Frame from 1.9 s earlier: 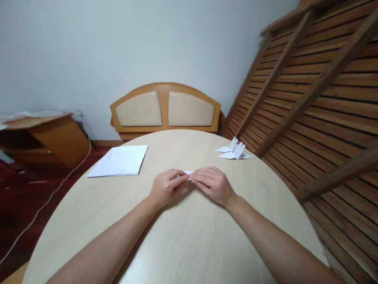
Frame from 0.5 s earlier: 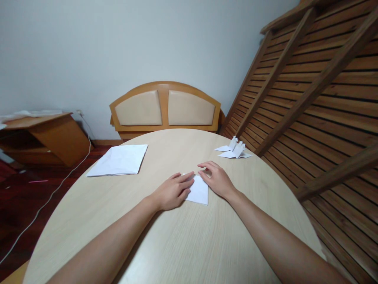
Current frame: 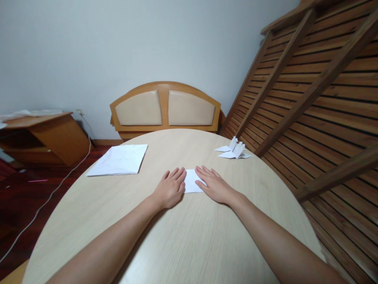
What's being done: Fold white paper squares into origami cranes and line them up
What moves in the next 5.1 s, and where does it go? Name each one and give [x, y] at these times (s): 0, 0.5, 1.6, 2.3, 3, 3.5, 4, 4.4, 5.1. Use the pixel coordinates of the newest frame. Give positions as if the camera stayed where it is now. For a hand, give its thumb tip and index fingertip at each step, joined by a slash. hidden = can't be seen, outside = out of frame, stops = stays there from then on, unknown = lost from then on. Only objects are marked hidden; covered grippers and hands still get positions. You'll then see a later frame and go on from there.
folded white paper square: [192, 181] [191, 181] [187, 181] [177, 173] [187, 175] [188, 173] [183, 173] [181, 175] [184, 178]
left hand: [184, 183]/[188, 173] [181, 184]/[185, 176] [179, 189]/[176, 166] [172, 178]/[175, 177] [167, 178]/[175, 176] [169, 177]/[177, 174] [171, 175]/[174, 169] [177, 184]/[181, 185] [180, 192]/[184, 182]
right hand: [196, 182]/[193, 170] [197, 177]/[196, 167] [191, 171]/[190, 170] [193, 176]/[186, 176] [199, 169]/[195, 169] [199, 168]/[197, 160] [194, 169]/[195, 169] [196, 173]/[192, 175] [189, 182]/[190, 169]

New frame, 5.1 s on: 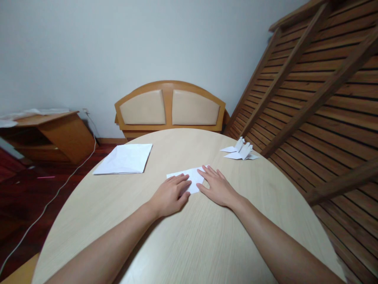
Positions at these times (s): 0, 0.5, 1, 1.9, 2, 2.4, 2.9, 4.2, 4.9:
left hand: [188, 194]/[192, 184] [190, 198]/[195, 184] [189, 202]/[195, 190] [183, 182]/[183, 171] [182, 181]/[182, 169] [179, 185]/[188, 184] [186, 190]/[186, 176] [185, 189]/[186, 175] [187, 189]/[181, 170]
right hand: [197, 184]/[197, 170] [195, 188]/[192, 173] [204, 174]/[202, 167] [194, 185]/[193, 188] [194, 188]/[196, 192] [195, 189]/[195, 189] [194, 192]/[186, 179] [191, 196]/[188, 179] [195, 192]/[188, 181]

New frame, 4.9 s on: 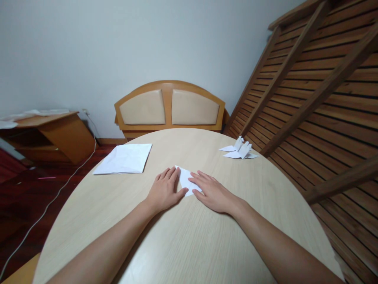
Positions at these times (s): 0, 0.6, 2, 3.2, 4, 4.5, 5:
left hand: [186, 188]/[180, 169] [189, 195]/[185, 180] [186, 197]/[189, 184] [185, 185]/[187, 182] [185, 182]/[175, 161] [185, 187]/[188, 167] [184, 188]/[186, 165]
right hand: [193, 191]/[187, 180] [196, 188]/[185, 187] [194, 189]/[188, 184] [197, 183]/[189, 181] [198, 175]/[196, 172] [201, 178]/[196, 173] [201, 178]/[199, 174]

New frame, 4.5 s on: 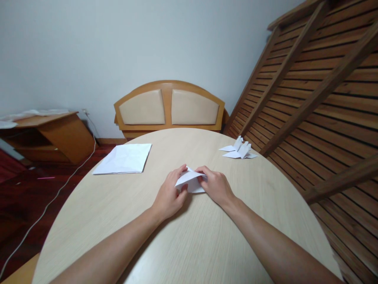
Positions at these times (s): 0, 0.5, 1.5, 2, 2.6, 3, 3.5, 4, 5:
folded white paper square: [191, 181] [192, 182] [199, 179] [192, 185] [193, 186] [191, 184] [187, 180] stops
left hand: [185, 186]/[187, 167] [183, 187]/[185, 164] [187, 196]/[195, 177] [187, 189]/[193, 183] [187, 196]/[189, 179] [184, 191]/[186, 177] [177, 187]/[185, 178] [183, 186]/[186, 181] [180, 182]/[183, 180]
right hand: [200, 177]/[195, 172] [200, 177]/[198, 173] [205, 170]/[203, 162] [192, 189]/[188, 175] [199, 180]/[198, 168] [198, 182]/[192, 173] [188, 196]/[184, 185] [192, 183]/[189, 184] [185, 199]/[188, 176]

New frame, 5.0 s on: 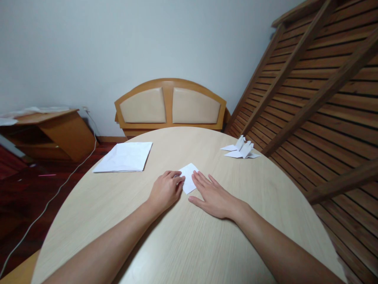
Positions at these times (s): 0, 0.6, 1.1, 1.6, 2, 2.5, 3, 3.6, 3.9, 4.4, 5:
folded white paper square: [188, 178] [189, 179] [191, 184] [192, 183] [194, 184] [192, 180] [190, 179] [195, 184] [196, 184] [191, 179] [190, 185]
left hand: [182, 182]/[185, 180] [178, 184]/[187, 185] [188, 192]/[191, 184] [187, 199]/[191, 182] [189, 201]/[194, 182] [181, 194]/[194, 183] [186, 192]/[190, 184] [187, 193]/[193, 185] [189, 196]/[198, 193] [186, 199]/[196, 194] [184, 189]/[192, 183]
right hand: [187, 199]/[190, 176] [195, 195]/[195, 190] [200, 185]/[193, 181] [205, 180]/[199, 174] [205, 178]/[200, 171] [199, 191]/[194, 179] [199, 185]/[197, 186] [199, 180]/[196, 177] [200, 178]/[198, 173] [196, 187]/[191, 174] [196, 190]/[187, 180]

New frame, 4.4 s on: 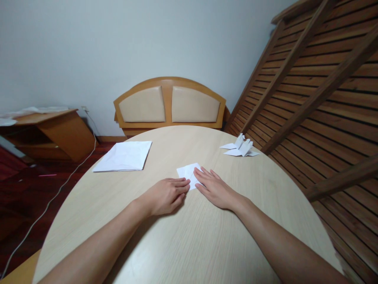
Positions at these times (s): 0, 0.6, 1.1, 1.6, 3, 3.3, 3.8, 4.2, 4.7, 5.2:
folded white paper square: [190, 177] [189, 183] [190, 186] [190, 186] [190, 186] [190, 186] [189, 187] [190, 191] stops
left hand: [185, 197]/[195, 192] [183, 186]/[191, 181] [187, 201]/[194, 179] [189, 197]/[190, 171] [183, 184]/[179, 161] [179, 180]/[179, 161] [180, 180]/[184, 177] [180, 181]/[184, 180] [181, 183]/[182, 174] [179, 183]/[184, 179]
right hand: [195, 185]/[190, 172] [195, 188]/[186, 178] [190, 197]/[188, 175] [189, 191]/[189, 172] [200, 183]/[197, 182] [201, 179]/[199, 179] [202, 179]/[202, 179] [199, 185]/[192, 181] stops

